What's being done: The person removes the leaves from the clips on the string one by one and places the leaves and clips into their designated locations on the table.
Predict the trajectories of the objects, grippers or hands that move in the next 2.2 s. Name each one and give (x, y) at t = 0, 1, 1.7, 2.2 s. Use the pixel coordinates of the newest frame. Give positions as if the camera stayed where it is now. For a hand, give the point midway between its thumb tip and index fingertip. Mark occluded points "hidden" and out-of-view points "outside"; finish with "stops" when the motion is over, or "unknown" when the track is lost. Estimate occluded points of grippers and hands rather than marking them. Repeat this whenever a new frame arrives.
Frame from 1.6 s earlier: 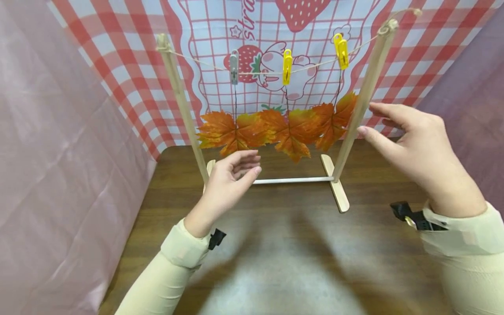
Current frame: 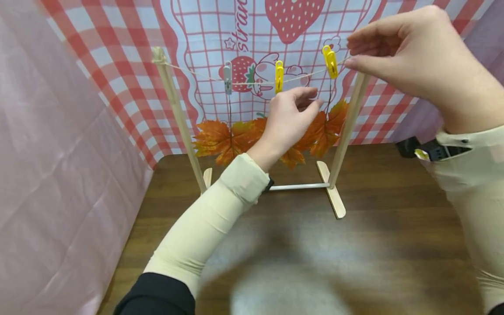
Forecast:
left hand: (325, 96) (336, 91) (339, 92) (339, 97)
right hand: (352, 57) (331, 55) (332, 58) (333, 49)

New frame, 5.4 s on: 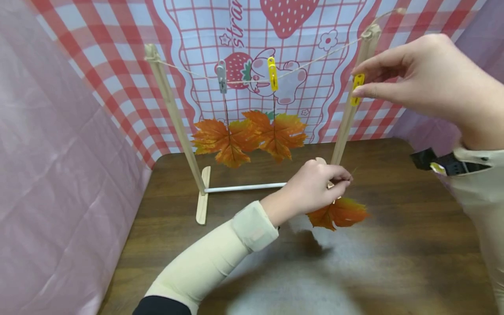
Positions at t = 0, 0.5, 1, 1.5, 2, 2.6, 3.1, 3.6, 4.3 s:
orange maple leaf: (337, 214) (309, 219) (276, 221) (249, 233) (227, 248) (213, 258) (208, 263) (210, 269) (209, 270)
yellow clothespin: (358, 89) (354, 111) (345, 130) (339, 148) (336, 162) (324, 180) (319, 198) (315, 206) (311, 207)
left hand: (354, 183) (324, 186) (289, 186) (267, 192) (250, 198) (243, 207) (238, 214) (239, 223) (238, 228)
right hand: (361, 88) (358, 108) (349, 126) (340, 142) (333, 157) (321, 178) (315, 196) (317, 208) (314, 212)

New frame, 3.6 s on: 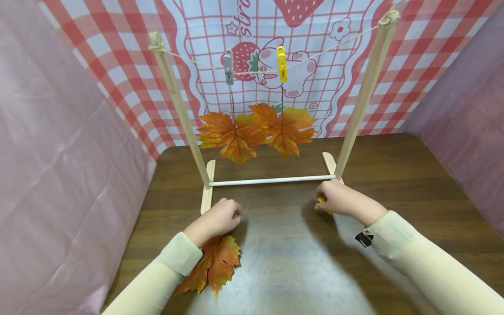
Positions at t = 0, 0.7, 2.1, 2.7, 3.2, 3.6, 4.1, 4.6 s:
left hand: (244, 218) (243, 223) (259, 193) (264, 179) (268, 166) (271, 156) (273, 139) (274, 125)
right hand: (323, 205) (320, 209) (317, 181) (325, 156) (324, 141) (323, 130) (320, 112) (319, 96)

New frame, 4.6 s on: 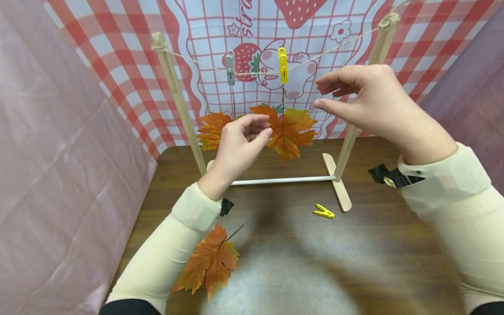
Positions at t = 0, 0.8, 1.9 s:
left hand: (275, 125) (282, 100) (296, 96)
right hand: (319, 97) (309, 64) (286, 62)

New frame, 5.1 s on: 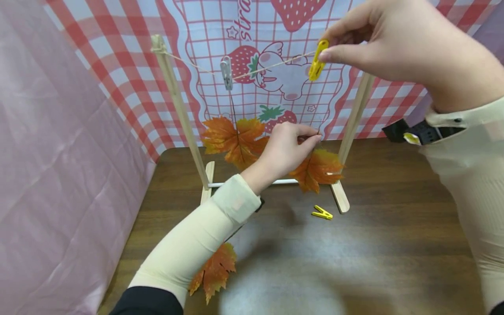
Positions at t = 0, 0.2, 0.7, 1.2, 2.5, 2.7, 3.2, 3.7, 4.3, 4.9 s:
orange maple leaf: hidden (320, 175) (318, 185) (304, 192) (245, 214) (239, 216) (220, 230) (209, 243) (207, 246) (209, 249)
yellow clothespin: hidden (322, 66) (325, 88) (323, 108) (321, 152) (321, 158) (322, 174) (318, 189) (315, 204) (311, 215)

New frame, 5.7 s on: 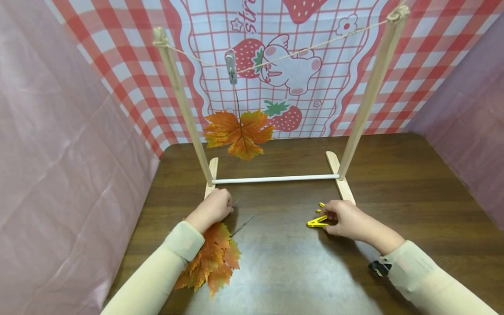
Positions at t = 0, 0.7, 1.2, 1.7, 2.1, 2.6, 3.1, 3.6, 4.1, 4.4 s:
left hand: (235, 209) (237, 211) (238, 212) (240, 207) (242, 192) (242, 181) (240, 174) (235, 161) (228, 147) (225, 139)
right hand: (327, 222) (333, 226) (334, 228) (331, 217) (329, 204) (325, 193) (321, 178) (313, 160) (305, 141) (299, 127)

